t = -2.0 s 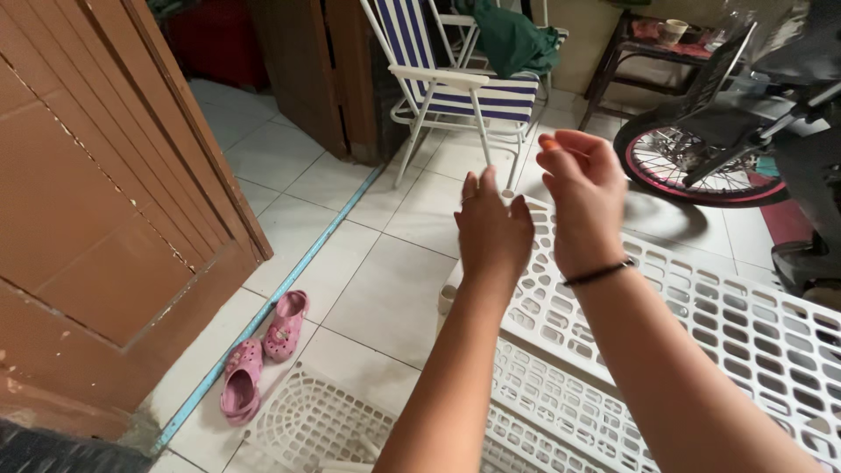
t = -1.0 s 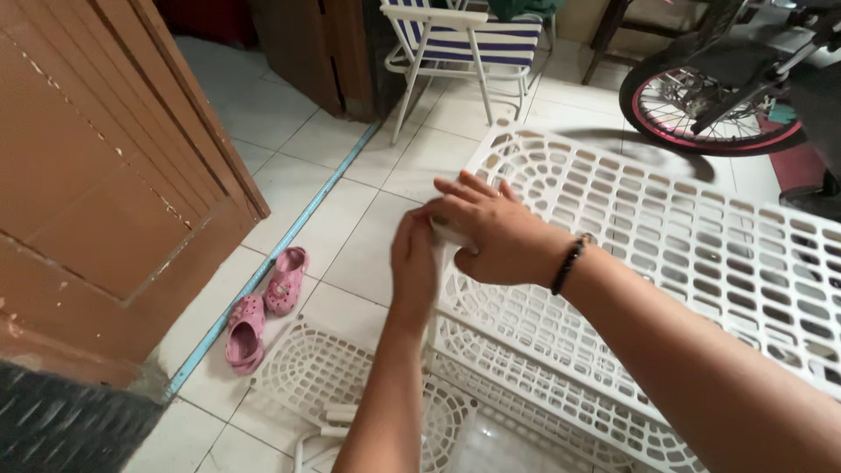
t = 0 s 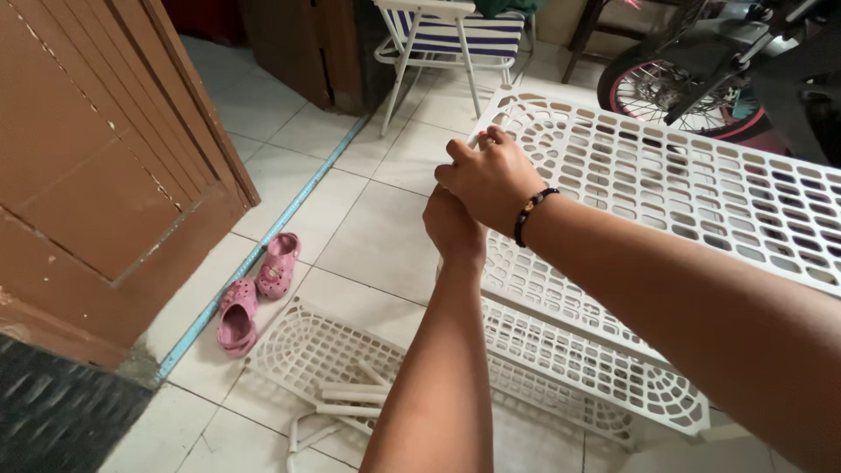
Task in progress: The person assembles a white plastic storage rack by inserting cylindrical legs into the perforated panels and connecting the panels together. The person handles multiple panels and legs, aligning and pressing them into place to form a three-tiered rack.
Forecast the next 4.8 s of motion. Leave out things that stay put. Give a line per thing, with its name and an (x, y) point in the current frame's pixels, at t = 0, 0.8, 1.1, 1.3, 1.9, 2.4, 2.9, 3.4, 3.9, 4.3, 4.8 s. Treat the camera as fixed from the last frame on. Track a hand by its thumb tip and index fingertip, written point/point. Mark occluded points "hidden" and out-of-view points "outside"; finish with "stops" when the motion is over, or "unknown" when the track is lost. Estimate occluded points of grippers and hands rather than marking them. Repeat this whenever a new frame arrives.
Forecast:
white perforated plastic panel: (664, 191) (708, 188) (743, 199) (767, 214) (771, 215) (753, 191) (743, 179) (758, 177) (799, 180) (812, 168) (775, 155)
white plastic tiered rack: (578, 335) (616, 330) (642, 334) (651, 351) (634, 330) (622, 319) (620, 305) (630, 309) (656, 329) (663, 321) (649, 303)
left hand: (482, 191)/(465, 187) (521, 223)/(517, 207) (620, 331)/(610, 307) (606, 327)/(612, 320) (547, 194)/(538, 205) (538, 206)/(538, 214) (538, 214)/(536, 215) (548, 205)/(539, 191) (542, 189)/(532, 178) (559, 282)/(562, 246) (542, 207)/(517, 193)
right hand: (461, 181)/(451, 175) (511, 224)/(493, 212) (618, 305)/(571, 251) (642, 366)/(572, 270) (518, 197)/(536, 182) (526, 197)/(539, 189) (530, 182)/(540, 180) (553, 232)/(532, 194) (652, 356)/(572, 255) (584, 300)/(536, 218) (523, 228)/(487, 174)

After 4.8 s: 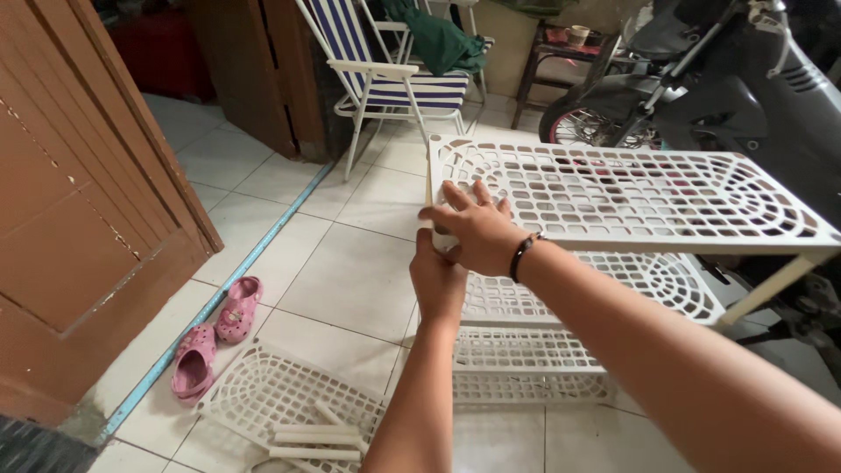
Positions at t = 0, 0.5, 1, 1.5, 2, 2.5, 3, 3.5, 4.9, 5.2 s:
white perforated plastic panel: (618, 194) (597, 203) (621, 267) (637, 257) (630, 258) (639, 249) (621, 215) (477, 276) (480, 208) (473, 257)
white plastic tiered rack: (559, 315) (558, 301) (557, 354) (554, 350) (535, 336) (523, 327) (520, 278) (402, 185) (350, 161) (360, 190)
left hand: (467, 239)/(448, 228) (450, 244)/(436, 237) (440, 249)/(432, 242) (458, 234)/(443, 227) (422, 238)/(443, 211) (443, 193)/(459, 181) (455, 147)/(460, 147) (441, 157)/(446, 176) (368, 179)/(379, 195) (378, 170)/(388, 187)
right hand: (454, 257)/(422, 214) (409, 266)/(412, 245) (414, 262)/(421, 245) (436, 249)/(436, 242) (437, 247)/(432, 223) (459, 223)/(448, 200) (451, 145)/(453, 117) (443, 189)/(447, 160) (404, 239)/(402, 228) (450, 228)/(455, 211)

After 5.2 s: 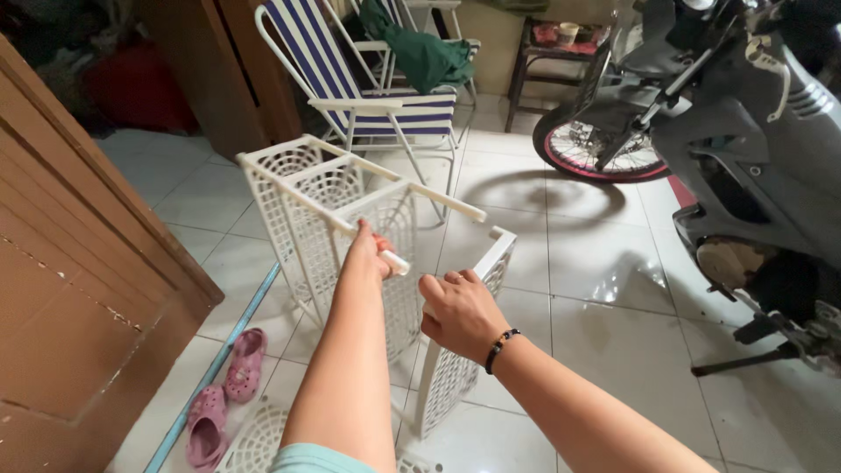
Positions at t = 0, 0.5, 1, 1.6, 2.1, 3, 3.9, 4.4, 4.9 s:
white perforated plastic panel: (463, 348) (518, 325) (554, 267) (533, 229) (517, 229) (489, 255) (568, 273) (536, 261) (575, 256)
white plastic tiered rack: (342, 243) (396, 284) (408, 284) (494, 342) (463, 322) (455, 393) (533, 439) (482, 412) (456, 362)
left hand: (359, 219)/(372, 237) (403, 155)/(440, 165) (479, 185)/(469, 159) (388, 183)/(396, 172) (589, 385)/(550, 332) (597, 397)/(561, 374) (531, 383)/(518, 382) (445, 330)/(428, 330) (389, 280)/(416, 278)
right hand: (435, 314)/(438, 298) (447, 203)/(461, 169) (421, 182)/(406, 114) (573, 322)/(535, 250) (531, 316)/(509, 249) (572, 434)/(560, 426) (524, 434)/(486, 403) (435, 354)/(410, 338) (403, 309)/(410, 274)

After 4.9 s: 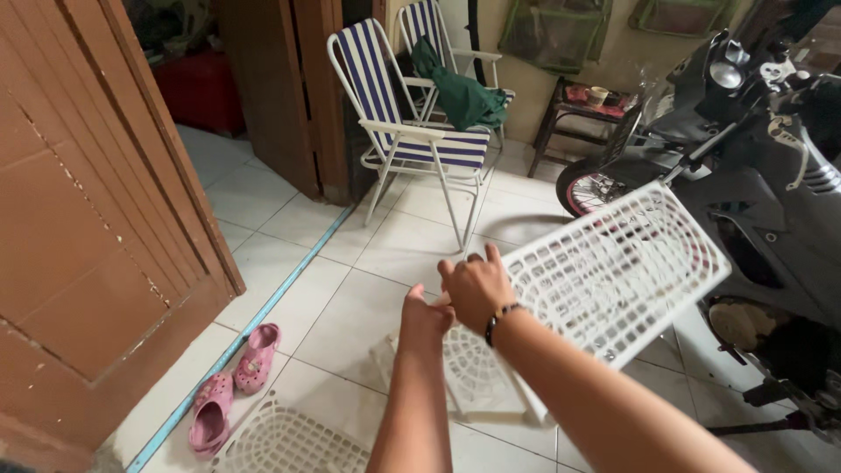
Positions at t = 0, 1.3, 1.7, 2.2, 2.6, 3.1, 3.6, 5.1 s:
white perforated plastic panel: (605, 282) (590, 347) (603, 300) (559, 250) (550, 239) (562, 239) (586, 309) (499, 322)
white plastic tiered rack: (480, 368) (459, 296) (459, 301) (430, 323) (417, 294) (421, 265) (465, 265) (452, 275)
left hand: (421, 286)/(446, 288) (440, 251)/(459, 263) (428, 352)/(401, 369) (472, 373)/(466, 367) (449, 334)/(448, 328) (432, 284)/(439, 288) (414, 289)/(425, 299) (430, 305)/(426, 312)
right hand: (444, 305)/(454, 274) (502, 309)/(505, 288) (506, 261)/(497, 241) (436, 254)/(418, 228) (481, 359)/(431, 322) (447, 296)/(448, 286) (449, 316)/(444, 298) (456, 319)/(450, 301)

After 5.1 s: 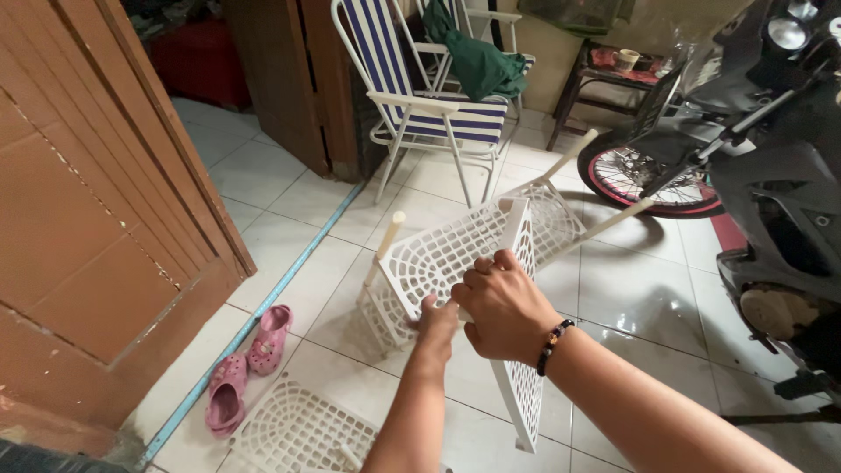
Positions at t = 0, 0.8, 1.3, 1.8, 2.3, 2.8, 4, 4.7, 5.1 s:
white perforated plastic panel: (520, 328) (520, 300) (548, 345) (497, 375) outside outside outside (355, 461) outside
white plastic tiered rack: (467, 263) (463, 271) (475, 291) stops
left hand: (443, 295)/(439, 302) (513, 328)/(476, 337) (459, 279)/(457, 291) (432, 289)/(417, 266) (407, 469)/(411, 440) outside outside outside/(284, 472) outside/(299, 444)
right hand: (472, 324)/(466, 304) (496, 288)/(494, 267) (510, 297)/(505, 278) (567, 218)/(586, 214) (708, 402)/(658, 394) outside outside outside (387, 444)/(386, 434)

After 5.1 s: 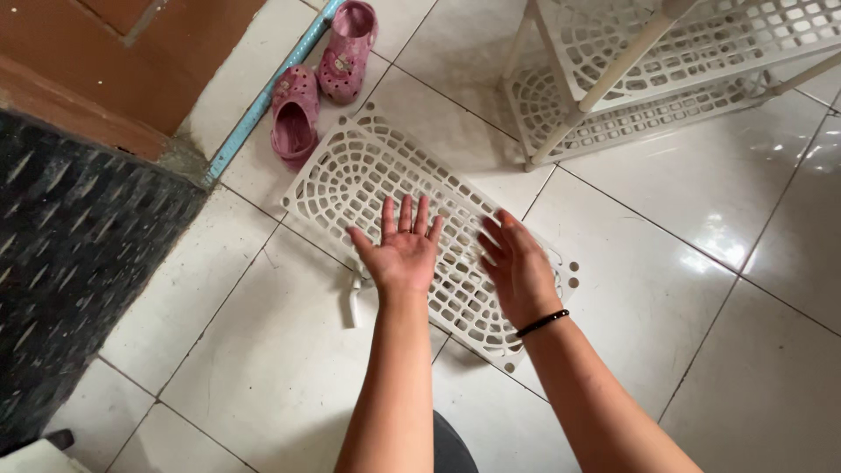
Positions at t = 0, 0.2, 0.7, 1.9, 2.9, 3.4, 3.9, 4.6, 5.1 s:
white plastic tiered rack: (664, 59) (664, 59) (664, 59) outside outside outside outside outside outside
left hand: (348, 227)/(389, 197) (339, 234)/(391, 182) (595, 22)/(578, 13) outside/(822, 112) (826, 270)/(777, 236) (807, 274)/(754, 231) (804, 278)/(752, 236) (778, 273)/(746, 229) (777, 275)/(736, 228)
right hand: (512, 225)/(503, 214) (567, 188)/(514, 170) (820, 60)/(770, 25) outside outside outside outside outside outside

